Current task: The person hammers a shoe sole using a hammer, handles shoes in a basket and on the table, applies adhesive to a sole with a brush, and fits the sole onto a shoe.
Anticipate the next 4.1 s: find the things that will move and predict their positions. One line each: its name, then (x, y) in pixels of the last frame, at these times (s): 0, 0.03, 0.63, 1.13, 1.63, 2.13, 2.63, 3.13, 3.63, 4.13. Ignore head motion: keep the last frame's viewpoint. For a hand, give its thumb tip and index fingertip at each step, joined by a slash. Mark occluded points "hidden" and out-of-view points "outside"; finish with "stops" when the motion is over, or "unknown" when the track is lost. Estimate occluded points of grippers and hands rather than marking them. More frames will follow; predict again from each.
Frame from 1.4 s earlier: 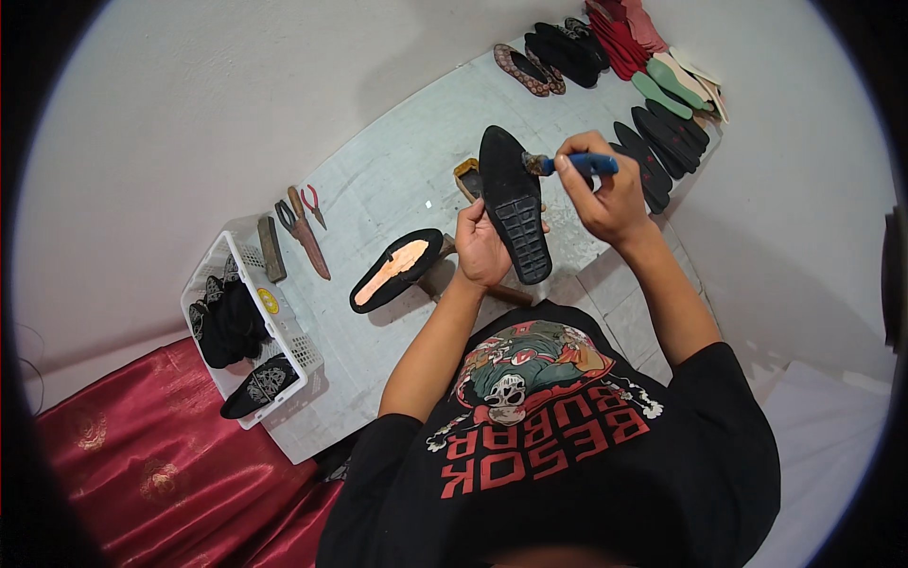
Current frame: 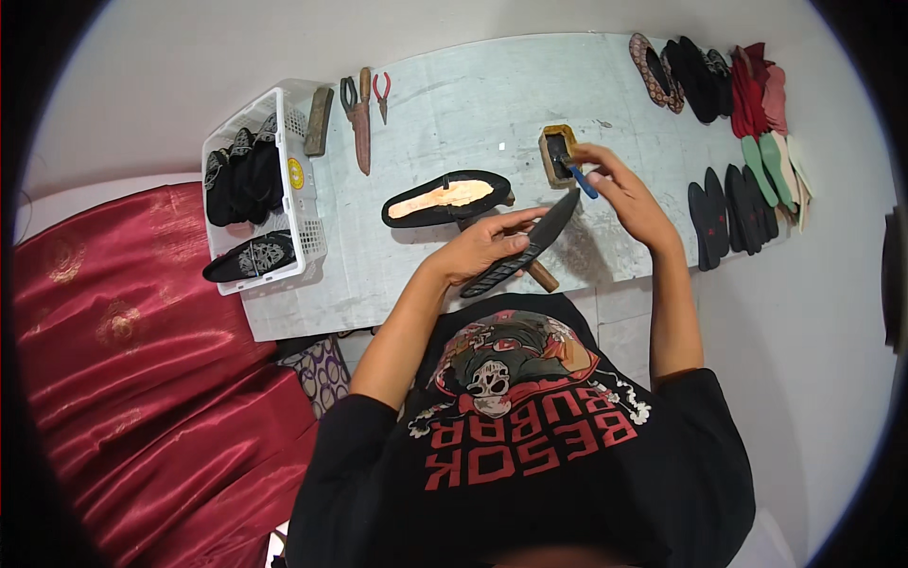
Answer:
black rubber shoe sole: (528, 244) (525, 245) (460, 192) (452, 198) stops
left hand: (530, 235)/(540, 207) (530, 240)/(545, 211) (456, 222)/(459, 165) (409, 235)/(406, 177) (410, 232)/(407, 194) (412, 231)/(407, 193) (443, 225)/(439, 182) (432, 226)/(430, 187) (419, 231)/(413, 190) (422, 229)/(416, 188)
right hand: (594, 184)/(585, 155) (582, 189)/(572, 165) (488, 224)/(487, 167) (498, 219)/(486, 167) (493, 215)/(479, 166) (496, 215)/(497, 173) (496, 212)/(501, 177) (502, 213)/(500, 176) stops

